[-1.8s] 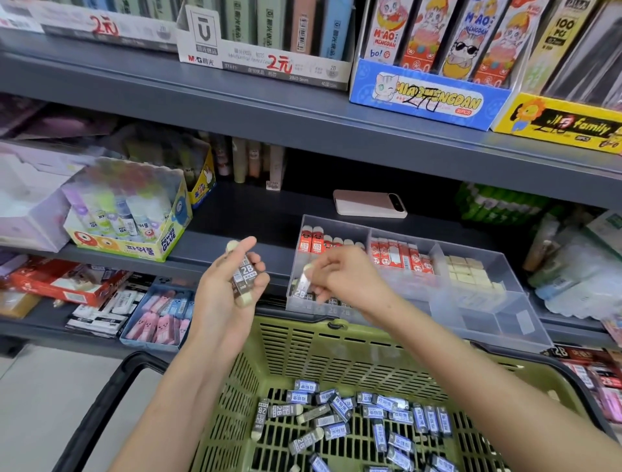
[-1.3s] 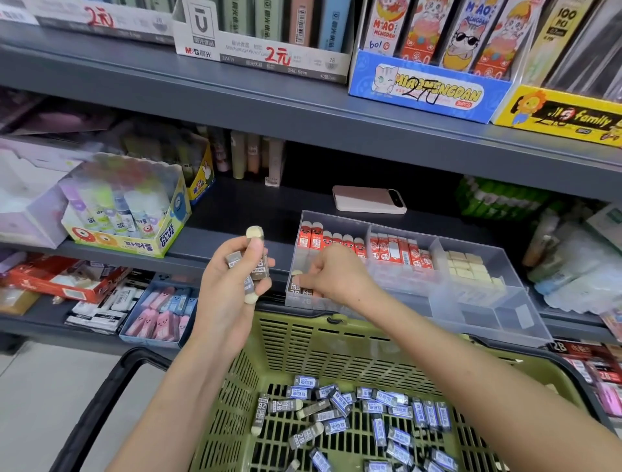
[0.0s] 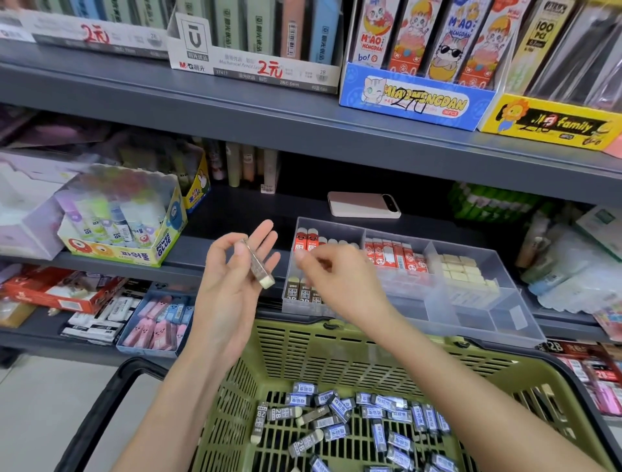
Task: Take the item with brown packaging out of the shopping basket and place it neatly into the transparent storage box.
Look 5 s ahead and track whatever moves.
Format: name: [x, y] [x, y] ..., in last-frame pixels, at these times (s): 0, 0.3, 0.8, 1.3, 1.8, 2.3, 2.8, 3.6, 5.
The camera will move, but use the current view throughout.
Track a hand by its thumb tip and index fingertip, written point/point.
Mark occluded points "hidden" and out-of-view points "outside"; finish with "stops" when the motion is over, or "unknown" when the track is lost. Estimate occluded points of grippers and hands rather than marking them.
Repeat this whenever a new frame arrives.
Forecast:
brown-sleeved 2B eraser: [258, 266] [278, 275] [331, 290] [318, 291] stops
bunch of brown-sleeved erasers: hidden hidden hidden hidden hidden hidden hidden [291, 459] [176, 365]
left hand: [243, 244]/[252, 239] [263, 251]/[273, 245] [298, 278]/[289, 251] [304, 286]/[293, 251] [270, 330]/[262, 289] [280, 383]/[291, 373] [293, 416]/[293, 436] [295, 455]/[300, 433] [220, 342]/[202, 328]
right hand: [294, 250]/[306, 286] [278, 267]/[274, 278] [329, 269]/[330, 272] [319, 282]/[318, 283] [309, 441]/[310, 413] [305, 456]/[326, 441] [318, 435]/[334, 434] [330, 452]/[350, 469] [249, 425]/[248, 420]

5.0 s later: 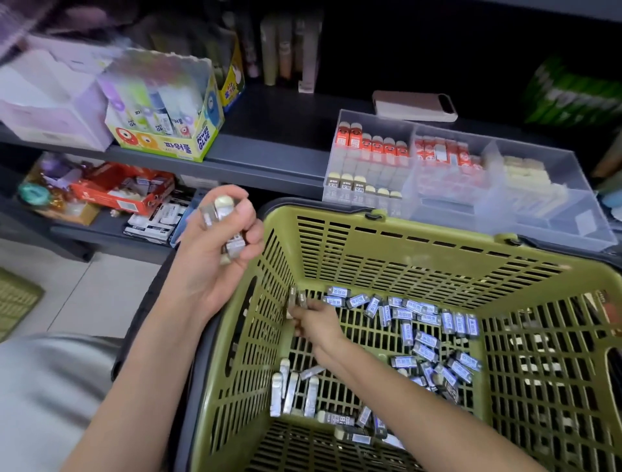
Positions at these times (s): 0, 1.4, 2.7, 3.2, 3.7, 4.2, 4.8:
bunch of brown-sleeved erasers: [225, 229] [299, 150] [300, 157] [290, 166] [289, 165] [297, 161] [298, 162]
brown-sleeved 2B eraser: [294, 302] [401, 194] stops
brown-sleeved 2B eraser: hidden [344, 139] [388, 131] [384, 180] [374, 183] stops
brown-sleeved 2B eraser: hidden hidden hidden [298, 147] [308, 136] [333, 139] [396, 158]
left hand: [265, 210]/[247, 200] [329, 128]/[327, 127] [325, 128]/[329, 128] [299, 148]/[300, 140] [306, 134]/[310, 133] [332, 140]/[332, 136] [324, 141]/[328, 142]
right hand: [288, 311]/[288, 306] [387, 185]/[388, 177] [392, 119]/[387, 126] [379, 171]/[382, 160] [371, 176]/[376, 174] [374, 143]/[368, 145] [397, 147]/[395, 146]

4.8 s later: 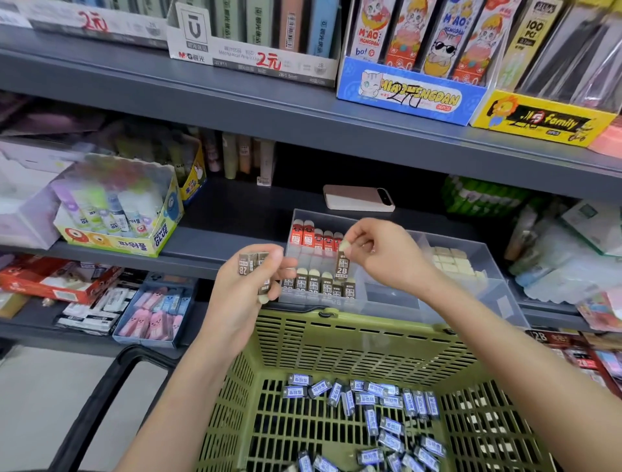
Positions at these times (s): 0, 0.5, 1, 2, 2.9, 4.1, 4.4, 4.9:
bunch of brown-sleeved erasers: [255, 270] [245, 267] [249, 266] [244, 262] [307, 275] hidden hidden hidden
brown-sleeved 2B eraser: [343, 260] [337, 282] [338, 289] hidden hidden hidden hidden hidden
brown-sleeved 2B eraser: hidden hidden [270, 259] [289, 275] stops
left hand: [278, 252]/[282, 249] [253, 249]/[254, 247] [270, 251]/[271, 241] [237, 247]/[257, 239] [288, 275]/[292, 252] [231, 401]/[236, 366] [225, 406]/[231, 377] [228, 399]/[234, 374]
right hand: [344, 248]/[342, 247] [335, 270]/[337, 265] [299, 251]/[296, 241] [290, 266]/[293, 265] [306, 263]/[313, 259] outside/[242, 471] outside/[239, 468] [287, 471]/[283, 464]

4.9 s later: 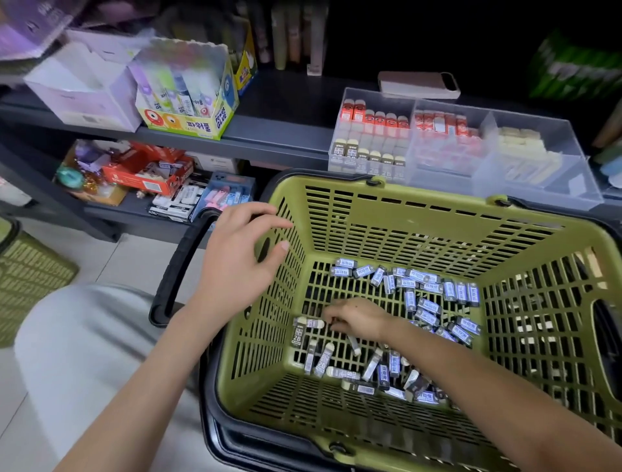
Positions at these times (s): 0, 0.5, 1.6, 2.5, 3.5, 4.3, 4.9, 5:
bunch of brown-sleeved erasers: hidden [347, 328] [278, 244] [343, 258] [337, 256] [331, 261] [364, 238] [366, 231]
brown-sleeved 2B eraser: hidden hidden hidden hidden hidden [348, 379] [412, 209] [420, 201]
left hand: [285, 241]/[289, 223] [318, 257]/[328, 241] [284, 224]/[302, 216] [357, 230]/[367, 245] [377, 258]/[351, 234] [360, 248]/[358, 247] [405, 255]/[386, 221] [403, 252]/[386, 211]
right hand: [333, 326]/[330, 322] [339, 327]/[336, 321] [331, 318]/[329, 299] [325, 266]/[329, 244] [349, 271]/[349, 274] [353, 387]/[364, 376] [392, 224]/[397, 219] [395, 217]/[401, 205]

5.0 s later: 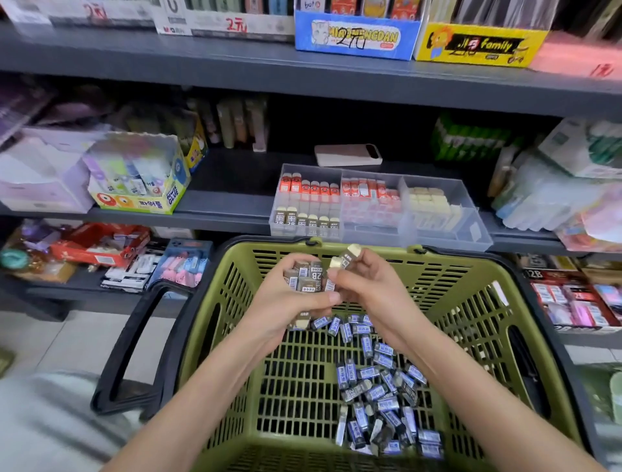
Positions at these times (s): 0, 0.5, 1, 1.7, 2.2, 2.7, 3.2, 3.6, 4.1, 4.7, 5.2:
bunch of brown-sleeved erasers: [305, 287] [262, 209] [242, 190] [242, 199] [239, 204] [246, 212] [239, 212] [236, 213] [237, 213] [245, 208] [241, 210]
brown-sleeved 2B eraser: [348, 257] [327, 195] [303, 217] stops
brown-sleeved 2B eraser: [332, 275] [281, 187] [257, 165] [301, 172] [312, 218] [307, 213] stops
brown-sleeved 2B eraser: hidden hidden hidden [255, 186] [251, 188] [278, 185] [323, 185] [328, 212] [325, 217] hidden hidden
brown-sleeved 2B eraser: hidden hidden hidden hidden hidden hidden hidden hidden [242, 224] [248, 219] [260, 226]
left hand: [338, 304]/[322, 268] [295, 213]/[281, 190] [271, 183]/[258, 171] [272, 189]/[260, 177] [264, 189]/[255, 183] [273, 200]/[270, 182] [254, 192]/[259, 184] [246, 185]/[250, 185] [246, 186]/[253, 184] [219, 172]/[258, 179] [218, 173]/[257, 185]
right hand: [327, 273]/[332, 262] [328, 188]/[330, 190] [305, 213]/[304, 210] [301, 168]/[303, 167] [303, 209]/[313, 214] [270, 188]/[269, 191] [314, 194]/[319, 166] [319, 198]/[325, 192] [316, 198]/[317, 201] [251, 201]/[253, 184] [257, 225]/[254, 214]

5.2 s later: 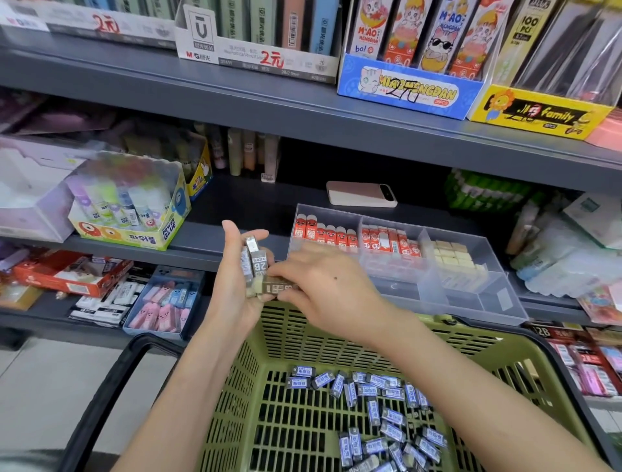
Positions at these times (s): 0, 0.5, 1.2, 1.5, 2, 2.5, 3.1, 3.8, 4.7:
brown-sleeved 2B eraser: [274, 286] [360, 245] [353, 273] [354, 278] hidden hidden hidden hidden hidden
brown-sleeved 2B eraser: hidden [261, 270] [261, 269] [262, 268] [277, 262] [295, 261] [298, 261] hidden [294, 265]
brown-sleeved 2B eraser: hidden hidden hidden hidden hidden [259, 253] [249, 245] [270, 258] [306, 267]
left hand: [231, 221]/[271, 233] [244, 222]/[272, 232] [244, 224]/[273, 233] [254, 231]/[278, 234] [278, 246]/[285, 231] [251, 228]/[273, 232] [237, 224]/[249, 228] [259, 228]/[267, 244] [246, 233]/[253, 226]
right hand: [271, 286]/[268, 270] [350, 245]/[359, 230] [345, 265]/[352, 257] [357, 257]/[361, 260] [285, 249]/[280, 231] [302, 268]/[295, 258] [297, 252]/[296, 240] [261, 263]/[260, 227] [306, 258]/[311, 266]

